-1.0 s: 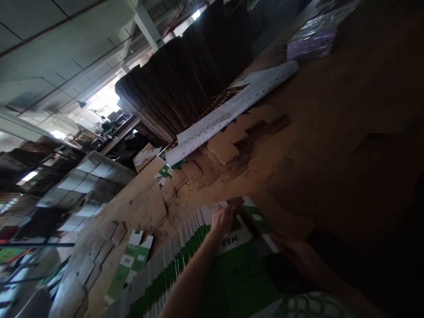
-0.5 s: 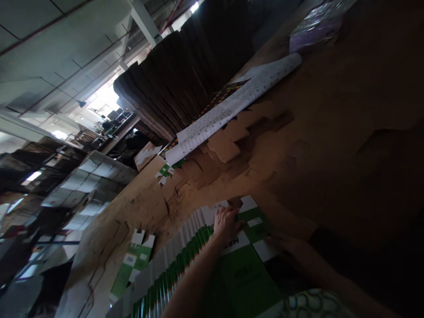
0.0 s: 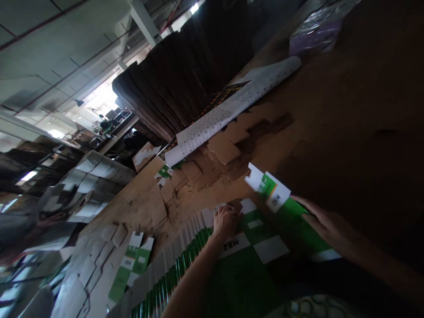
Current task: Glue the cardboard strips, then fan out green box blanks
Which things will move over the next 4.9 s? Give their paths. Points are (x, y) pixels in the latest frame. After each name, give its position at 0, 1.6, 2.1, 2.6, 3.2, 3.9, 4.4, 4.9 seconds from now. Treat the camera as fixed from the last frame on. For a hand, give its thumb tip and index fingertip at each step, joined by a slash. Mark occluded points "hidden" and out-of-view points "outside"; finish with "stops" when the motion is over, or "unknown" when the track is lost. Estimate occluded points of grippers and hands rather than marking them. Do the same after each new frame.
green and white box blank: (248, 263) (247, 255) (264, 225) hidden hidden hidden hidden hidden
green and white box blank: hidden hidden (235, 263) (248, 258) (249, 263) (289, 222) hidden hidden
green and white box blank: hidden hidden hidden hidden hidden (248, 265) (253, 255) (252, 255)
left hand: (239, 214)/(241, 218) (243, 225)/(240, 216) (222, 202)/(221, 196) (236, 214)/(238, 217) (242, 223)/(238, 214) (235, 204)/(241, 214) (243, 214)/(245, 212) (243, 212)/(242, 211)

